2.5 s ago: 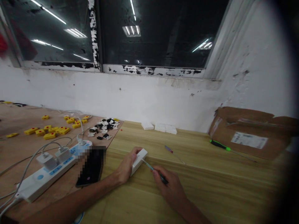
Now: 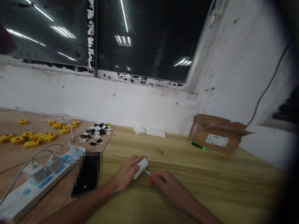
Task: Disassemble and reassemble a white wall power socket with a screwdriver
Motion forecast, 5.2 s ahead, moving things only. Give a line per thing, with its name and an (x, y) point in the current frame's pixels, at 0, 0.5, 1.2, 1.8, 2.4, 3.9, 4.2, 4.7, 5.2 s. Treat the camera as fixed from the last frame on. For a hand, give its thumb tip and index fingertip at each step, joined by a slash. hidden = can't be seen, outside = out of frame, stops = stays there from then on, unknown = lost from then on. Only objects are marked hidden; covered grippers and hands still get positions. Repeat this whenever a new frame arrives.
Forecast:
white socket faceplate: (141, 167) (143, 173) (150, 184) (150, 188) (141, 156) (135, 155) stops
teal tester screwdriver: (149, 174) (152, 181) (161, 196) (155, 195) (180, 205) (141, 149) stops
purple-handled screwdriver: (161, 152) (161, 152) (161, 152) (161, 152) (161, 152) (160, 156) (158, 157) (158, 161) (164, 160)
left hand: (139, 165)/(146, 158) (143, 172)/(149, 163) (154, 192)/(161, 179) (159, 204)/(166, 190) (145, 160)/(149, 152) (143, 198)/(147, 176) (142, 199)/(147, 175) (142, 199)/(146, 176) (141, 196)/(148, 174)
right hand: (152, 173)/(152, 185) (156, 182)/(157, 198) (170, 199)/(169, 217) (162, 200)/(162, 208) (183, 205)/(181, 207) (159, 159)/(157, 157) (156, 161)/(155, 157) (156, 166)/(154, 161) (160, 164)/(160, 162)

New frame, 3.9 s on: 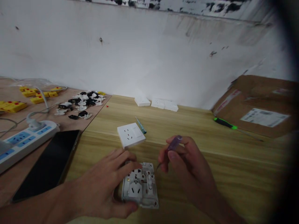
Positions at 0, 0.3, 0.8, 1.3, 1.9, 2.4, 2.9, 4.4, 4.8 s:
white socket faceplate: (131, 134) (131, 134) (131, 134) (131, 134) (131, 134) (131, 134) (131, 134) (142, 186) (144, 185)
white socket base with terminals: (141, 185) (140, 185) (139, 186) (139, 185) (142, 188) (145, 189) (147, 195) hidden hidden
purple-handled screwdriver: (173, 145) (168, 147) (169, 154) (180, 156) (172, 145) (171, 141) (166, 136) (160, 144) (158, 144)
left hand: (133, 208)/(144, 171) (132, 209)/(144, 171) (132, 208)/(142, 171) (131, 204)/(146, 170) (131, 205)/(159, 187) (132, 201)/(160, 188) (134, 185)/(148, 156) (130, 209)/(157, 176) (133, 211)/(159, 176)
right hand: (170, 151)/(167, 146) (164, 153)/(163, 146) (162, 161)/(159, 153) (172, 160)/(173, 159) (175, 153)/(178, 153) (176, 152)/(180, 153) (170, 142)/(165, 141) (166, 151)/(155, 142) (165, 151)/(154, 142)

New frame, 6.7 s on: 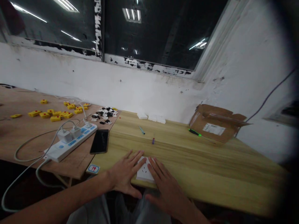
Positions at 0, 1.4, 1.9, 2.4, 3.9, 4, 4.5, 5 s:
white socket faceplate: (146, 170) (180, 139) (173, 124) stops
white socket faceplate: (153, 118) (153, 118) (153, 118) (150, 126) (138, 138) stops
teal tester screwdriver: (142, 130) (142, 130) (142, 130) (142, 130) (153, 146) (148, 148) stops
left hand: (141, 197)/(147, 159) (142, 151)/(150, 143) unknown
right hand: (148, 193)/(147, 165) (184, 142)/(180, 137) (166, 123)/(164, 117) (153, 128)/(152, 127) (154, 151)/(151, 145) (150, 152)/(147, 147) stops

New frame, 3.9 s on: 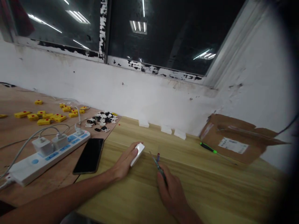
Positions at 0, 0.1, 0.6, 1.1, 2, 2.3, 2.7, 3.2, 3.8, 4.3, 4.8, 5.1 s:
white socket faceplate: (138, 153) (137, 154) (138, 154) (138, 155) (142, 164) (140, 159) (138, 147) (134, 144) stops
white socket base with terminals: hidden hidden hidden hidden (141, 172) (139, 171) (139, 171) (143, 172) (148, 177) (144, 174) stops
teal tester screwdriver: (158, 167) (152, 170) (150, 171) (150, 170) (146, 182) (147, 188) (165, 167) (159, 151) (160, 151) (168, 154) stops
purple-handled screwdriver: (158, 157) (158, 157) (158, 157) (158, 157) (158, 157) (158, 157) (158, 157) (158, 157) (158, 157) (159, 156) (166, 149) (169, 151)
left hand: (137, 150)/(143, 145) (134, 146)/(141, 144) (133, 146)/(140, 144) (134, 147)/(140, 144) (140, 156)/(146, 153) (136, 150)/(142, 148) (142, 143)/(142, 142) (143, 182)/(149, 165) (142, 187)/(155, 169) (138, 180)/(145, 162) (135, 177)/(144, 162) (140, 191)/(144, 164)
right hand: (160, 174)/(155, 165) (154, 177)/(150, 168) (153, 177)/(148, 167) (152, 176)/(147, 167) (150, 181)/(145, 178) (150, 188)/(145, 186) (167, 168)/(163, 168) (166, 153)/(165, 153) (170, 154)/(169, 154) (160, 154)/(158, 153) (163, 147)/(165, 145) (169, 145)/(171, 145)

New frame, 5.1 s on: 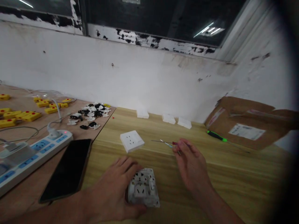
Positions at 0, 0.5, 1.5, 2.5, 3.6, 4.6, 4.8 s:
white socket base with terminals: (143, 187) (145, 193) (145, 195) (144, 205) (145, 198) (146, 194) (146, 195)
purple-handled screwdriver: (178, 148) (172, 157) (163, 166) (157, 180) (157, 178) (159, 165) (161, 166)
left hand: (142, 212)/(146, 169) (146, 214)/(143, 179) (143, 215)/(144, 181) (143, 218)/(144, 184) (144, 216)/(142, 182) (143, 212)/(149, 183) (143, 212)/(149, 181)
right hand: (179, 141)/(181, 141) (176, 152)/(170, 147) (162, 166)/(156, 168) (154, 173)/(162, 172) (156, 176)/(148, 170) (156, 169)/(150, 162) (161, 171)/(155, 163)

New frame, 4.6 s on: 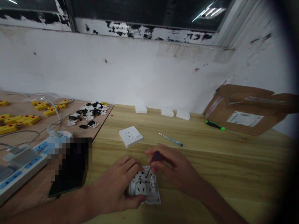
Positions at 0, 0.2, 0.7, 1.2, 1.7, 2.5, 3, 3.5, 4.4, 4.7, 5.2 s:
purple-handled screwdriver: (155, 158) (156, 158) (157, 158) (153, 164) (154, 156) (155, 159) (155, 161) (163, 153) (164, 160) (167, 160) (161, 159)
right hand: (152, 162)/(147, 156) (156, 163)/(150, 157) (155, 161)/(149, 149) (153, 166)/(147, 153) (154, 158)/(151, 153) (158, 162)/(154, 155) (161, 158)/(149, 151) (168, 150)/(159, 145) (160, 159)/(157, 161) (164, 160)/(161, 166) (164, 159)/(169, 164)

